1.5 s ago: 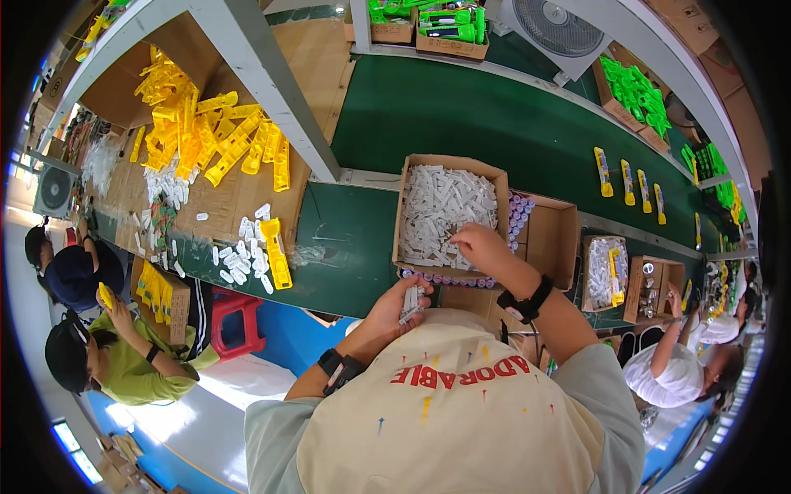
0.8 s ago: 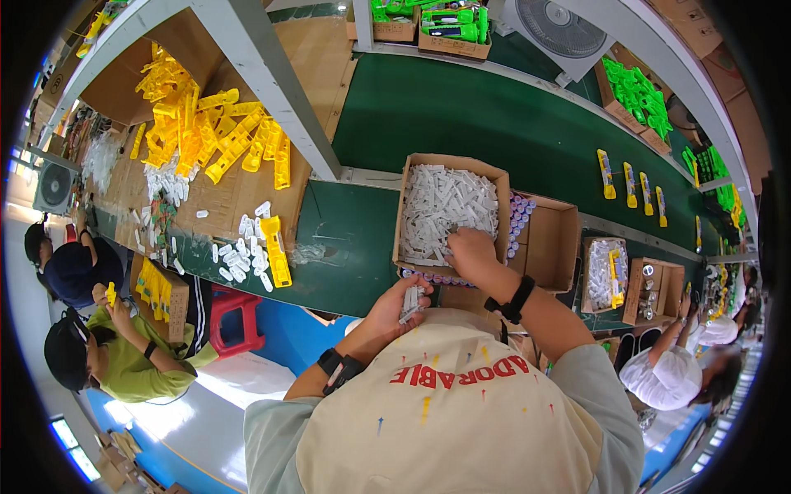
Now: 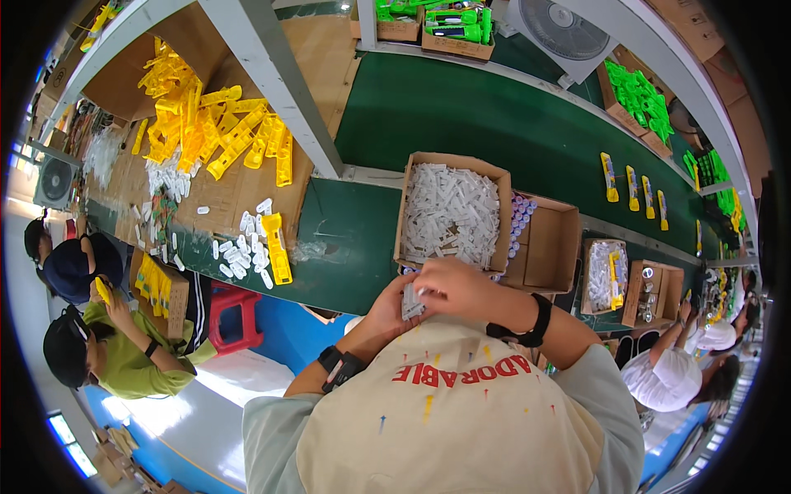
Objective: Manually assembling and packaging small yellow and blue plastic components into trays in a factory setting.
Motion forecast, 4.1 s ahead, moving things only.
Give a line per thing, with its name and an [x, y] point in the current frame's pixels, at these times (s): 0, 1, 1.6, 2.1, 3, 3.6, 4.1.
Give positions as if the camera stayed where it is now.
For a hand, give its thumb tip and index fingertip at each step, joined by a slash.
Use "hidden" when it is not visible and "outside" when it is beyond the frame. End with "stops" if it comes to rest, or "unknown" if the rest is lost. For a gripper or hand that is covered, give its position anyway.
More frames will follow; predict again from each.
right hand: [425, 298]/[423, 292] [456, 255]/[457, 243] [456, 255]/[455, 246] [461, 250]/[457, 246] [430, 309]/[422, 298] [455, 256]/[460, 249] [459, 253]/[460, 247]

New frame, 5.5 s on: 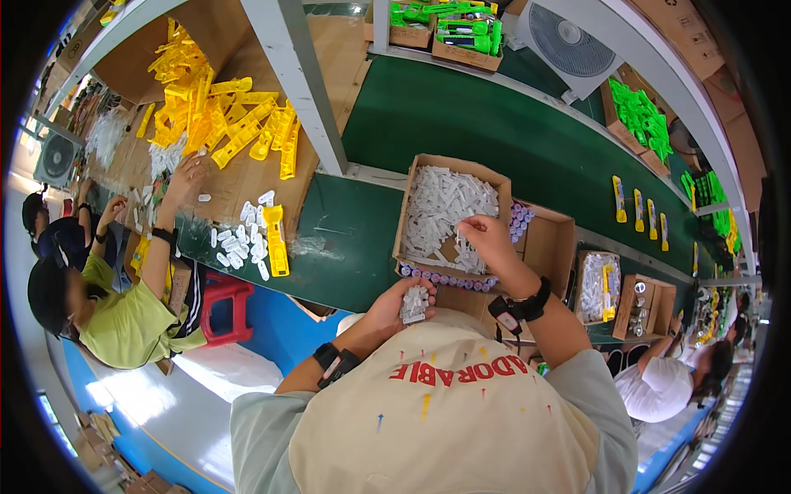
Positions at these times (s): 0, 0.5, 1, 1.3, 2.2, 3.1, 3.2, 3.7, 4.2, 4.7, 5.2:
bunch of small white plastic pieces: [414, 304] [414, 305] [413, 304] [414, 304] [411, 307] [414, 307] [414, 307] [413, 307] [411, 309] [410, 310] [400, 323]
right hand: [459, 227]/[460, 228] [442, 249]/[446, 245] [444, 255]/[445, 251] [459, 271]/[455, 265] [436, 266]/[437, 259] [440, 263]/[437, 260] [442, 260]/[440, 257] [433, 268]/[432, 267] [441, 278]/[438, 271] [477, 223]/[481, 219] [423, 257]/[425, 255]

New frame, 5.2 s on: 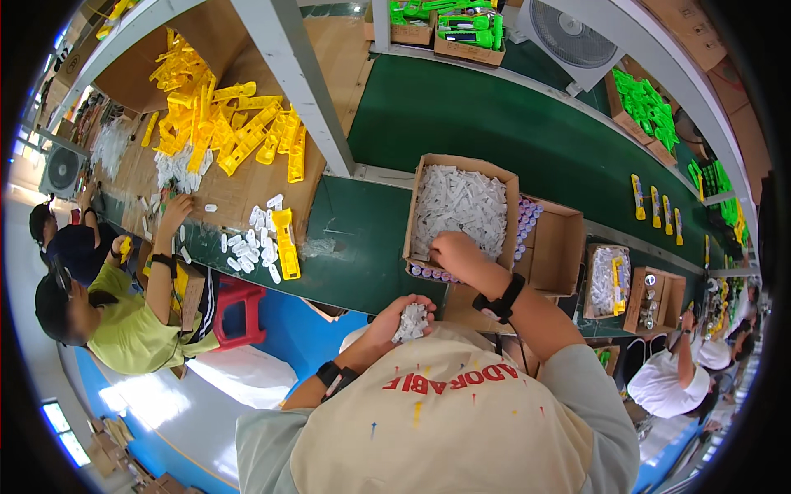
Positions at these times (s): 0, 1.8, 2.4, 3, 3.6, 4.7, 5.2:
bunch of small white plastic pieces: [412, 322] [411, 316] [403, 308] [397, 302] [420, 296] [424, 289] [424, 289]
left hand: [411, 295]/[425, 302] [411, 287]/[425, 295] [399, 268]/[411, 274] [396, 279]/[403, 288] [409, 279]/[419, 280] [395, 316]/[391, 318] [391, 295]/[384, 284]
right hand: [432, 256]/[435, 254] [427, 246]/[429, 242] [367, 333]/[370, 322] [448, 310]/[442, 298] [509, 309]/[500, 307] [471, 323]/[467, 324] [425, 333]/[421, 333]

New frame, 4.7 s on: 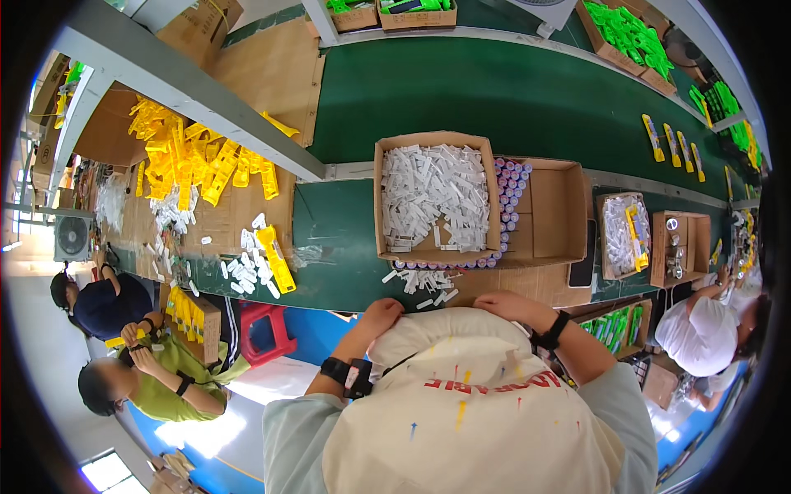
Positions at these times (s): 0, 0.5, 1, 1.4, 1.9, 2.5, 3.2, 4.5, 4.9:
yellow plastic housing: [276, 259] [276, 259] [276, 259] [277, 258] [287, 268] [313, 262] [329, 279] [313, 247] [255, 243]
left hand: [399, 308]/[398, 310] [392, 288]/[383, 278] [369, 298]/[371, 292] [304, 277]/[282, 277] [309, 281]/[293, 278] [337, 278]/[314, 269] [347, 289]/[333, 284] [338, 264]/[316, 256] [282, 253]/[261, 253]
right hand: [477, 305]/[475, 306] [433, 321]/[430, 321] [456, 300]/[455, 299] [442, 298]/[443, 296] [423, 295]/[425, 293] [424, 285]/[428, 283] [426, 287]/[432, 288] [454, 276]/[457, 274] [461, 277]/[465, 276]

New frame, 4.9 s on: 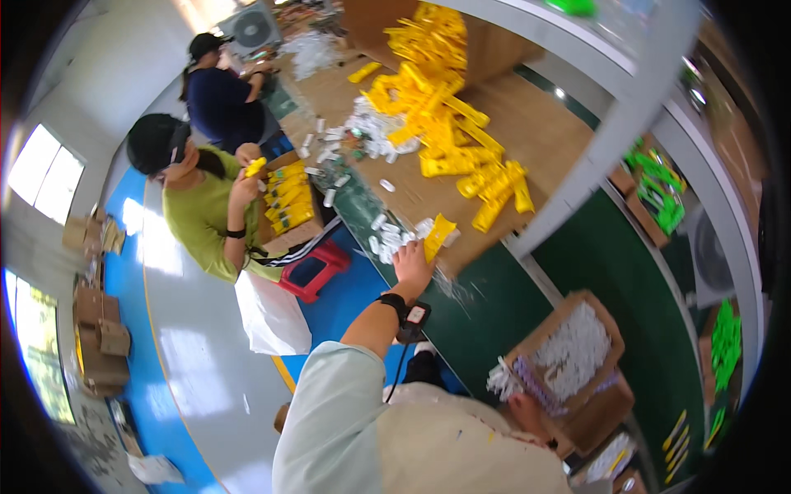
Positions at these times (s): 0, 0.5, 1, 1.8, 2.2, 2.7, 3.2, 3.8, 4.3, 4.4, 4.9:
yellow plastic housing: [436, 238] [420, 225] stops
cardboard tray of yellow housings: [289, 200] [294, 199] [291, 203] [299, 250] [309, 290] [347, 312] [382, 347] [423, 322] [407, 315] [424, 320] [467, 317]
yellow housing with green circuit board: hidden hidden hidden [295, 233] [308, 270] [348, 307] [391, 344] [423, 313] [411, 323] [421, 332] [459, 325]
yellow housing with green circuit board: hidden [290, 184] [288, 188] [297, 254] [306, 296] [323, 331] [350, 341] [402, 284] [423, 287] [442, 298] [486, 308]
left hand: [433, 261]/[419, 242] [294, 231]/[295, 253] [299, 240]/[299, 242] [312, 310]/[308, 302] [313, 365]/[308, 351] [271, 389]/[279, 378] [264, 329]/[275, 326] [289, 253]/[292, 250] [354, 326]/[368, 298] [369, 321]/[387, 297] [426, 293]/[441, 279]

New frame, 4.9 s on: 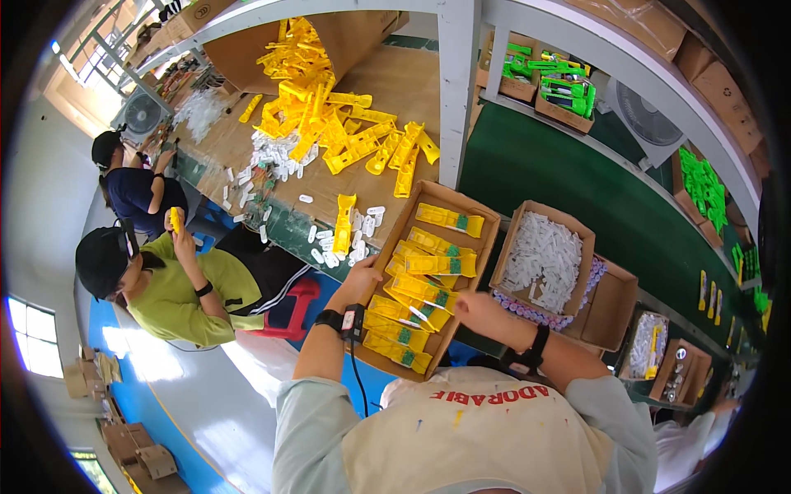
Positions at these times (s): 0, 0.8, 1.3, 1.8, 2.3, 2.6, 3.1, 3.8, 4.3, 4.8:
yellow housing with green circuit board: [424, 291] [417, 287] [411, 276] [462, 282] [467, 267] [473, 268] [487, 275] [477, 290] [537, 302] [544, 307]
yellow housing with green circuit board: [440, 264] [425, 258] [440, 275] [466, 322] [472, 322] [476, 324] [483, 327] [476, 338] [539, 349] [539, 361]
lavender cylindrical battery: hidden hidden hidden hidden hidden hidden hidden [576, 300] [612, 294] [568, 326]
left hand: [380, 278]/[389, 260] [413, 308]/[417, 300] [420, 300]/[425, 283] [471, 309]/[458, 286] [465, 291]/[470, 279] [476, 292]/[478, 279] [487, 300]/[491, 286] [478, 312]/[479, 298] [539, 326]/[541, 309] [544, 338]/[542, 311]
right hand: [455, 312]/[458, 306] [444, 284]/[450, 263] [437, 315]/[444, 294] [471, 287]/[476, 282] [480, 303]/[486, 300] [477, 311]/[487, 308] [529, 313]/[535, 309] [578, 307]/[579, 296] [615, 309]/[620, 292] [564, 352]/[572, 347]

